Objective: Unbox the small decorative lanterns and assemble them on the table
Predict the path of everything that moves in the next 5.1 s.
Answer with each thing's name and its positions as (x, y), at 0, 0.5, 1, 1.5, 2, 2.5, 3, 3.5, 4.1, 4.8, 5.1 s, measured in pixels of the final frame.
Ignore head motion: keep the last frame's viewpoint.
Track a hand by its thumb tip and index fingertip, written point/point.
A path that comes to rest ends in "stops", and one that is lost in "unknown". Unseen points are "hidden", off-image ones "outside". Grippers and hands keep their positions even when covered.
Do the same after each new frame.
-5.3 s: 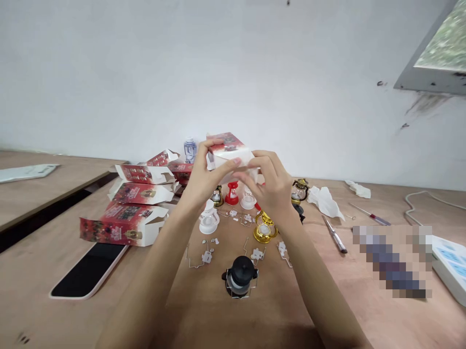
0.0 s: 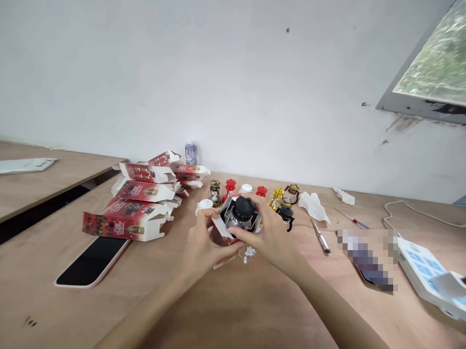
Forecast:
black lantern: (242, 215) (245, 221) (243, 234) (241, 255) hidden hidden hidden hidden hidden hidden hidden
red Christmas cardboard box: (229, 234) (235, 238) (238, 243) (236, 261) (226, 265) (227, 264) (255, 149) (236, 167) stops
shiny gold lantern: (261, 223) (261, 223) (261, 223) (261, 223) (261, 223) (261, 223) (261, 223) (261, 223) (253, 219) (222, 245) (223, 238)
left hand: (238, 241)/(215, 222) (242, 245)/(231, 209) (237, 245)/(242, 220) (237, 263)/(240, 244) (225, 282)/(214, 242) (225, 286)/(216, 242) (243, 306)/(250, 297) (261, 301)/(255, 296) (246, 267)/(250, 270) (232, 250)/(227, 226) (230, 246)/(225, 222)
right hand: (233, 226)/(240, 198) (240, 227)/(247, 212) (263, 218)/(261, 201) (249, 255)/(229, 234) (235, 271)/(212, 253) (225, 295)/(210, 264) (259, 154)/(266, 124) (235, 164)/(234, 155) (257, 209)/(263, 208) (252, 254)/(247, 240) (251, 250)/(246, 248)

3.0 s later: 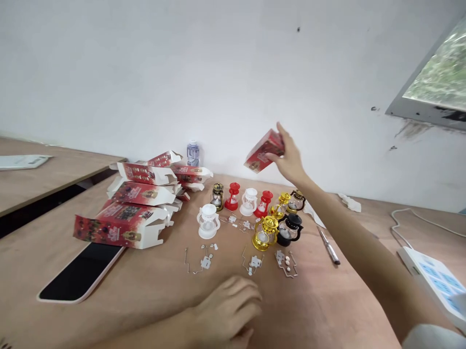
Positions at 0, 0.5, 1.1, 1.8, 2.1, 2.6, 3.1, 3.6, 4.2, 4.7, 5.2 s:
red Christmas cardboard box: (264, 151) (240, 169) stops
shiny gold lantern: (265, 234) (265, 234) (264, 232) (225, 259) (227, 255) (230, 252) (235, 257) (237, 258) (242, 260) (241, 256) (232, 254)
left hand: (250, 327)/(258, 317) (268, 319)/(261, 313) (252, 281)/(258, 284) (237, 261)/(232, 235) (235, 256)/(231, 230) (234, 255)/(233, 230) (233, 258)/(231, 237) (236, 263)/(236, 237) (238, 267)/(245, 239) (237, 264)/(243, 236) (224, 259)/(235, 236)
right hand: (267, 157)/(276, 126) (239, 166)/(238, 157) (264, 216)/(269, 215) (259, 265)/(253, 250) (257, 261)/(252, 259) (253, 259)/(250, 259) (263, 261)/(261, 265) (259, 267)/(254, 267) (269, 269)/(257, 267) (271, 261)/(262, 258) (256, 261)/(257, 263)

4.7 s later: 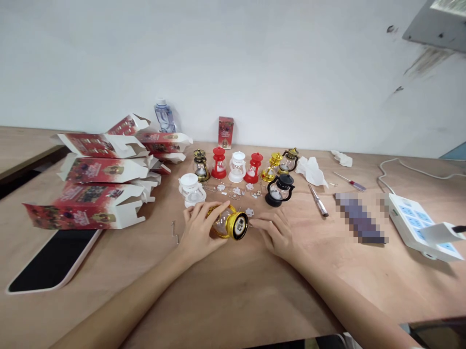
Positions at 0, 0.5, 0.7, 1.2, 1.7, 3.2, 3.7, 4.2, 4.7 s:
shiny gold lantern: (230, 223) (221, 222) (220, 224) (223, 228) (230, 235) (225, 227) (230, 235) (231, 234) (226, 228)
silver button cell battery: hidden hidden (243, 228) (240, 240) (235, 244) hidden hidden hidden hidden
silver button cell battery: hidden hidden hidden hidden hidden (250, 221) (236, 241) (236, 239) (229, 229)
left hand: (226, 230)/(229, 204) (212, 228)/(221, 205) (213, 229)/(223, 208) (218, 229)/(225, 210) (224, 237)/(234, 216) (216, 233)/(226, 211) (221, 240)/(233, 218) (223, 241)/(233, 219) (223, 235)/(228, 215)
right hand: (259, 224)/(249, 223) (246, 225)/(247, 226) (245, 225)/(247, 229) (242, 237)/(240, 239) (245, 251)/(231, 248) (255, 223)/(252, 221) (247, 253)/(235, 251) (245, 254)/(236, 251) (237, 254)/(230, 246)

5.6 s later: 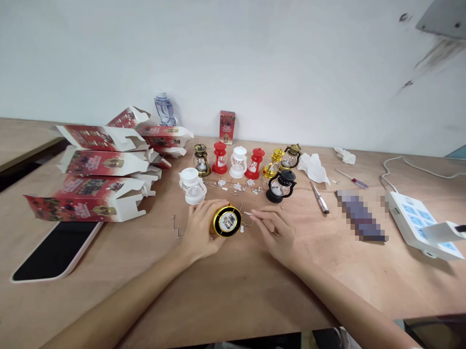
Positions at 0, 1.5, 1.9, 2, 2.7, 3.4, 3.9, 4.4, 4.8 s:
shiny gold lantern: (225, 220) (235, 226) (235, 225) (235, 225) (235, 228) (233, 232) (232, 235) (232, 231) (234, 228)
white plastic battery cover: (249, 214) (251, 225) (248, 223) (248, 223) (248, 222) (242, 232) (239, 237) (237, 233) (242, 226)
left hand: (224, 228)/(229, 207) (229, 235)/(239, 213) (230, 231)/(236, 210) (231, 231)/(236, 210) (227, 236)/(240, 211) (230, 235)/(241, 217) (223, 235)/(240, 219) (229, 236)/(239, 217) (233, 237)/(237, 216)
right hand: (256, 218)/(252, 214) (257, 226)/(257, 227) (252, 227)/(251, 223) (253, 228)/(250, 223) (258, 224)/(254, 224) (251, 231)/(245, 233) (255, 236)/(239, 238) (234, 254)/(233, 234) (245, 243)/(242, 221)

